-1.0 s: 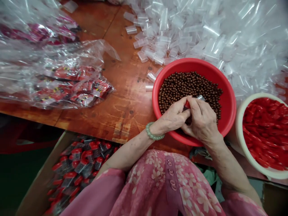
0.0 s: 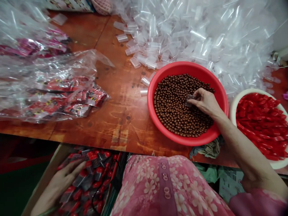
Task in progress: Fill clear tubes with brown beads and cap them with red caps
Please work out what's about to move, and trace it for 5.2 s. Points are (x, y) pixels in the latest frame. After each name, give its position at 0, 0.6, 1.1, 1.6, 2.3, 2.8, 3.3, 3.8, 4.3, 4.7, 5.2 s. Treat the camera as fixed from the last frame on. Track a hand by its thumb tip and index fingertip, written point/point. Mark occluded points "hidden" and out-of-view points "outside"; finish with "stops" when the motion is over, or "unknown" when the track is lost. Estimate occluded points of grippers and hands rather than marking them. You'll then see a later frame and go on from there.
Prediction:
clear tube of brown beads: (190, 100) (191, 103) (188, 105) (186, 102) (184, 98) (185, 98) (185, 99) (179, 97) (178, 97) (177, 99) (175, 98)
red plastic cap: hidden hidden hidden hidden hidden hidden (245, 103) (187, 93) (185, 95) (181, 95) (180, 96)
left hand: (90, 160)/(89, 165) (183, 114)/(183, 92) (189, 112)/(193, 109) (189, 110)/(194, 107) (190, 111)/(191, 96) (190, 108)/(190, 96) (190, 110)/(190, 97) (190, 102)/(187, 100) (189, 102)/(186, 101) (186, 104)/(184, 103) (193, 102)/(183, 104)
right hand: (188, 101)/(193, 98) (189, 107)/(195, 94) (188, 111)/(188, 101) (186, 110)/(191, 104) (244, 114)/(247, 110) unknown

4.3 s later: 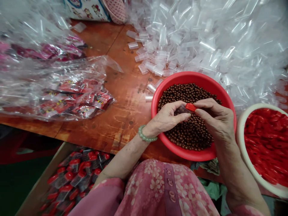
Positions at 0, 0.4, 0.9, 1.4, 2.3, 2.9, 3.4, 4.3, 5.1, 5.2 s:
clear tube of brown beads: (184, 110) (182, 112) (181, 112) (182, 111) (184, 113) (183, 113) (182, 110) (190, 123) (182, 121) (181, 123)
red plastic cap: (191, 107) (186, 107) (185, 108) (184, 107) (185, 106) (185, 108) (183, 102) (193, 113) (188, 116) (186, 119)
left hand: (194, 116)/(191, 113) (192, 117)/(190, 116) (199, 117)/(188, 116) (196, 109)/(188, 114) (190, 115)/(191, 112) (188, 116)/(189, 97) (188, 108)/(190, 91) (203, 146)/(198, 105) (184, 123)/(188, 102) (181, 124)/(186, 106)
right hand: (195, 110)/(194, 106) (191, 112)/(190, 111) (189, 116)/(187, 113) (190, 118)/(187, 112) (176, 120)/(186, 97) (176, 119)/(183, 102) (173, 120)/(186, 94) (190, 135)/(192, 109) (178, 129)/(186, 103) (177, 129)/(183, 105)

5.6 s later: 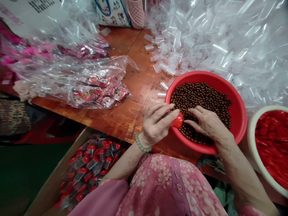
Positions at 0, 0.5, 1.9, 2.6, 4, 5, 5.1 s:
small clear plastic tube: (162, 95) (162, 95) (150, 97) (145, 96) (141, 95) (185, 98) (185, 102)
small clear plastic tube: (164, 86) (164, 86) (164, 86) (164, 86) (210, 104) (199, 103) (201, 104)
left hand: (169, 120)/(176, 113) (79, 145)/(74, 133) (157, 100)/(153, 83) (147, 97)/(147, 91) (147, 99)/(145, 91) (179, 102)/(186, 96) (178, 101)/(182, 102)
right hand: (185, 120)/(188, 112) (187, 118)/(190, 116) (188, 117)/(189, 112) (179, 97)/(183, 98) (207, 101)/(210, 105) (200, 109)/(194, 98) (202, 110)/(196, 99)

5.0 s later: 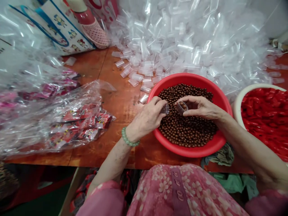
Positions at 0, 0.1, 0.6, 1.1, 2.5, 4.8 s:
small clear plastic tube: (165, 109) (167, 111) (177, 113) (190, 116) (180, 111) (178, 107)
small clear plastic tube: (182, 107) (184, 107) (191, 103) (191, 102) (189, 105) (194, 103)
left hand: (162, 112)/(167, 104) (161, 111)/(166, 110) (176, 119)/(178, 121) (192, 128)/(196, 118) (187, 124)/(188, 109) (179, 113)/(187, 101)
right hand: (182, 116)/(175, 104) (184, 116)/(177, 105) (190, 112)/(185, 101) (191, 110)/(188, 101) (187, 112)/(181, 100) unknown

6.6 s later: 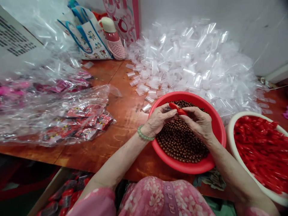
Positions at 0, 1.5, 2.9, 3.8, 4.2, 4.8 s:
small clear plastic tube: (170, 114) (171, 115) (168, 116) (172, 118) (174, 118) (170, 114)
red plastic cap: (181, 112) (182, 115) (172, 110) (173, 112) (176, 112) (172, 110)
red plastic cap: (174, 106) (186, 118) hidden hidden hidden hidden
left hand: (180, 111)/(178, 110) (185, 119)/(183, 116) (183, 122)/(174, 123) (183, 125)/(183, 120) (182, 125)/(184, 119) (185, 118)/(172, 121)
right hand: (181, 116)/(181, 111) (180, 123)/(181, 113) (173, 113)/(173, 109) (172, 115)/(172, 113) (173, 114)/(174, 112) (166, 131)/(169, 107)

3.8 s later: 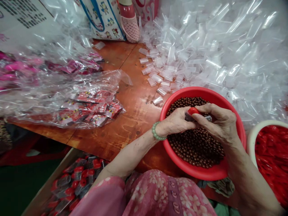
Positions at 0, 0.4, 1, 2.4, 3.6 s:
small clear plastic tube: (190, 117) (192, 118) (189, 113) (188, 111) (190, 114)
red plastic cap: (194, 112) (196, 112) (193, 108) (189, 106) (193, 109)
left hand: (203, 128)/(203, 121) (202, 127)/(203, 120) (210, 122)/(190, 122) (207, 120)/(192, 121) (199, 118)/(198, 103)
right hand: (192, 115)/(191, 113) (193, 114)/(194, 112) (181, 131)/(189, 105) (181, 120)/(186, 103) (197, 114)/(190, 107)

